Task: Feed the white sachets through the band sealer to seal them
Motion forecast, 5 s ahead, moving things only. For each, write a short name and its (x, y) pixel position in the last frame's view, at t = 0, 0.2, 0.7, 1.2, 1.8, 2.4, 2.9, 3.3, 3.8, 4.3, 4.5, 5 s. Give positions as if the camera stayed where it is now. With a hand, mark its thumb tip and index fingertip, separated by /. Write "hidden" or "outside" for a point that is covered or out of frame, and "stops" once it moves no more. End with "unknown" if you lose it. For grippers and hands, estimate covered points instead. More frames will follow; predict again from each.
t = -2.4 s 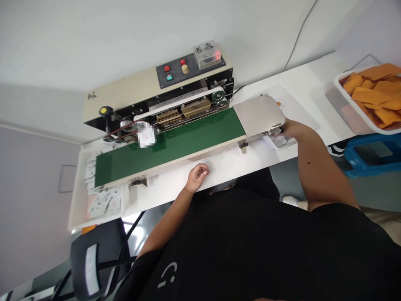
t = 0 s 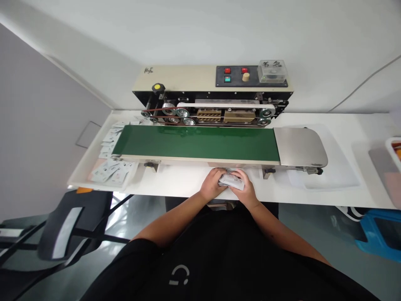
first stack of white sachets: (231, 180) (231, 180) (230, 181) (233, 184) (229, 181) (230, 181) (228, 180) (230, 179) (231, 179) (228, 179) (228, 178) (222, 178)
white sachet: hidden hidden hidden hidden hidden hidden hidden hidden hidden (251, 182) (253, 180) (238, 179)
left hand: (228, 185)/(229, 175) (227, 185)/(227, 175) (229, 190)/(226, 170) (233, 191)/(229, 171) (228, 189)/(225, 175) (228, 189)/(225, 172) (227, 188)/(223, 168) (228, 187)/(224, 169) (231, 190)/(224, 173) (229, 188)/(226, 176) (228, 186)/(226, 175) (228, 185)/(226, 172)
right hand: (230, 185)/(236, 170) (230, 184)/(231, 175) (229, 187)/(235, 170) (229, 190)/(235, 170) (228, 188)/(230, 177) (229, 188)/(233, 176) (229, 186)/(232, 176) (230, 186)/(235, 171) (235, 183)/(241, 180) (254, 181)/(258, 179) (255, 179)/(259, 177) (240, 175)/(240, 175)

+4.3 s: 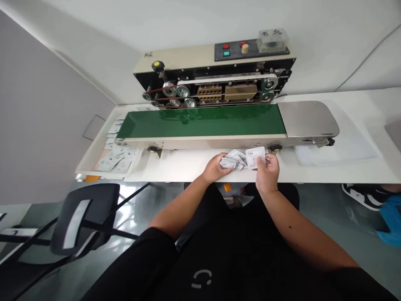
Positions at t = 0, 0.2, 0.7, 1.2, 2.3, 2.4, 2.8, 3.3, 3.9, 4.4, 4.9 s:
first stack of white sachets: (232, 161) (232, 160) (226, 160) stops
white sachet: (256, 157) (258, 154) (242, 156) (286, 117) (244, 98) stops
white sachet: hidden hidden hidden hidden hidden hidden hidden (247, 155) (268, 145) (272, 142) (287, 89)
left hand: (233, 170)/(230, 159) (232, 168)/(230, 158) (232, 167)/(229, 154) (232, 165)/(227, 154) (230, 164)/(225, 153) (230, 165)/(225, 153) (231, 168)/(227, 155) (230, 162)/(224, 153) (232, 164)/(227, 155) stops
right hand: (259, 158)/(263, 158) (261, 154)/(265, 155) (244, 153)/(244, 156) (288, 119)/(287, 120) (267, 119)/(267, 118) (245, 150)/(246, 145) (237, 162)/(234, 162) (253, 157)/(250, 164) (266, 152)/(270, 147) (283, 139)/(279, 142) (291, 106)/(296, 101)

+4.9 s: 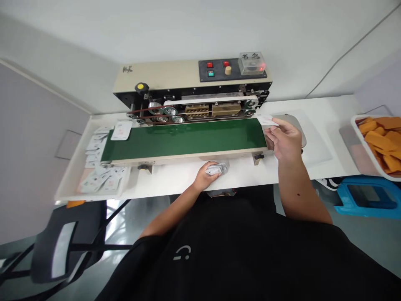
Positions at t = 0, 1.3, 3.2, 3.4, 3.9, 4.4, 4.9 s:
white sachet: (267, 121) (126, 132) (126, 132) (126, 132) hidden hidden hidden
white sachet: hidden hidden hidden hidden (225, 169) (230, 165) (257, 136)
right hand: (270, 126)/(274, 120) (228, 171)/(228, 170) unknown

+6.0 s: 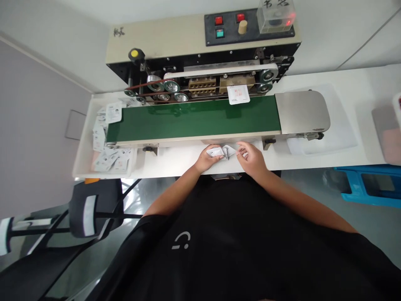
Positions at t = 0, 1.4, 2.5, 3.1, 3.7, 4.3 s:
white sachet: (231, 150) (263, 92) (204, 98) stops
white sachet: hidden hidden (240, 147) (283, 111) (283, 88) (278, 91)
white sachet: hidden hidden (247, 138) (297, 100) (297, 81) (291, 81)
right hand: (237, 153)/(237, 146) (267, 92)/(268, 91) (251, 147)/(249, 148) (294, 113)/(291, 111) (294, 90)/(295, 86) (291, 90)/(293, 87)

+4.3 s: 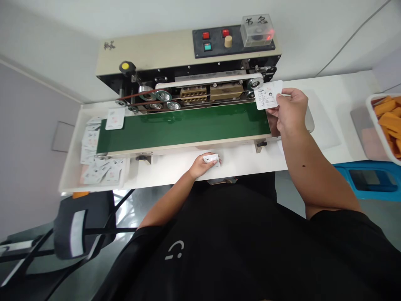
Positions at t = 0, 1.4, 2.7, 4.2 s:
white sachet: (265, 97) (201, 107) (201, 107) hidden
white sachet: (276, 88) (257, 97) (191, 107) (191, 107)
white sachet: hidden hidden (212, 161) (249, 101)
left hand: (216, 162)/(216, 158) (217, 162)/(216, 158) (208, 156)/(216, 156) (211, 162)/(218, 158)
right hand: (277, 96)/(279, 92) (262, 94)/(271, 95) (219, 168)/(220, 167) (269, 103)/(273, 108)

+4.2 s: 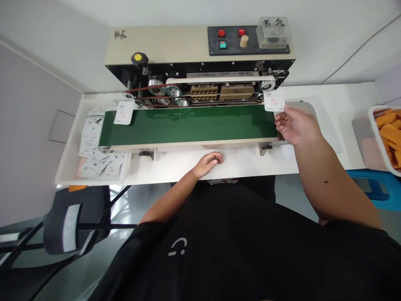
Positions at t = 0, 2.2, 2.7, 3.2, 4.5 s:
white sachet: (274, 101) (184, 103) (184, 103) (184, 103) hidden
left hand: (216, 162)/(222, 158) (219, 159)/(222, 156) (218, 159)/(221, 156) (219, 159)/(221, 156) (263, 165)/(250, 135)

